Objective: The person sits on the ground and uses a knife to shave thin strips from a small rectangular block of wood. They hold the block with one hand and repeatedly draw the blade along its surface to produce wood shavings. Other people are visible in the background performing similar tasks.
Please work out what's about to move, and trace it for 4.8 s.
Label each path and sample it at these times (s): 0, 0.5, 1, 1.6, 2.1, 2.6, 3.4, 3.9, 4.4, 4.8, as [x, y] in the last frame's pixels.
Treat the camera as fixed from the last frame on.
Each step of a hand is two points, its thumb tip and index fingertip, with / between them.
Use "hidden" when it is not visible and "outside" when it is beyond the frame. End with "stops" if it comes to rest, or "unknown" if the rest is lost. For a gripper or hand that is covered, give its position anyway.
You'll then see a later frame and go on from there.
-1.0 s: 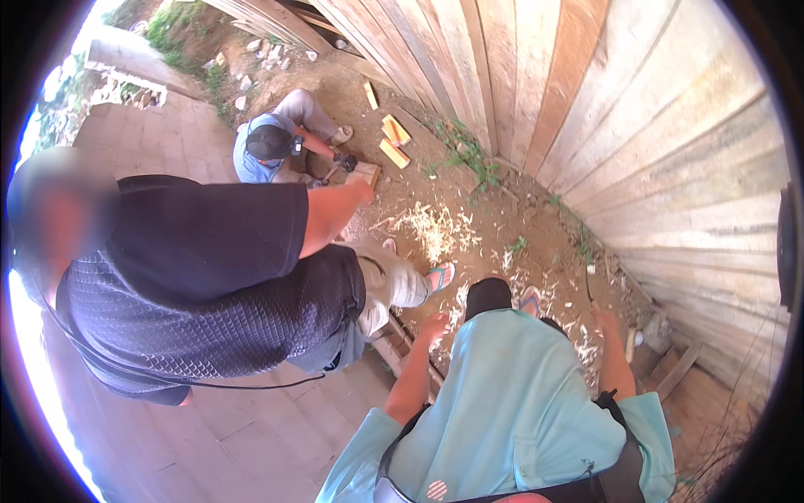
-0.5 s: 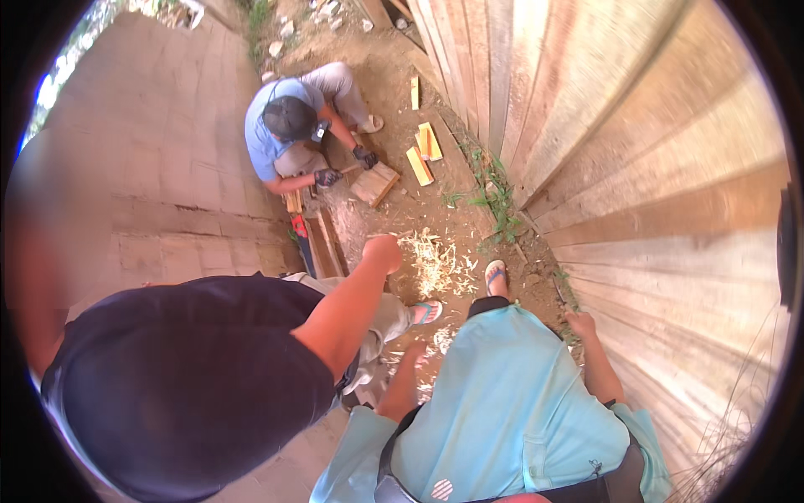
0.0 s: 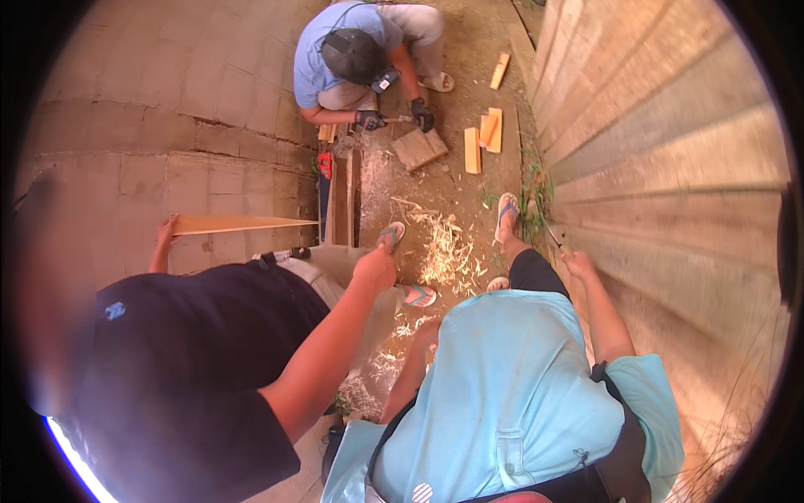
thin-bladed knife: [557, 240] [530, 140] hidden hidden [596, 49] [622, 41] [747, 129] [754, 131] hidden hidden
left hand: [410, 299]/[409, 300] [424, 199]/[428, 206] [447, 85]/[447, 94] outside outside outside [701, 43]/[699, 42] unknown
right hand: [561, 255]/[568, 259] [545, 150]/[553, 158] [537, 104]/[538, 117] outside [584, 39]/[578, 47] [627, 42]/[623, 45] [739, 119]/[741, 126] [752, 125]/[753, 131] unknown

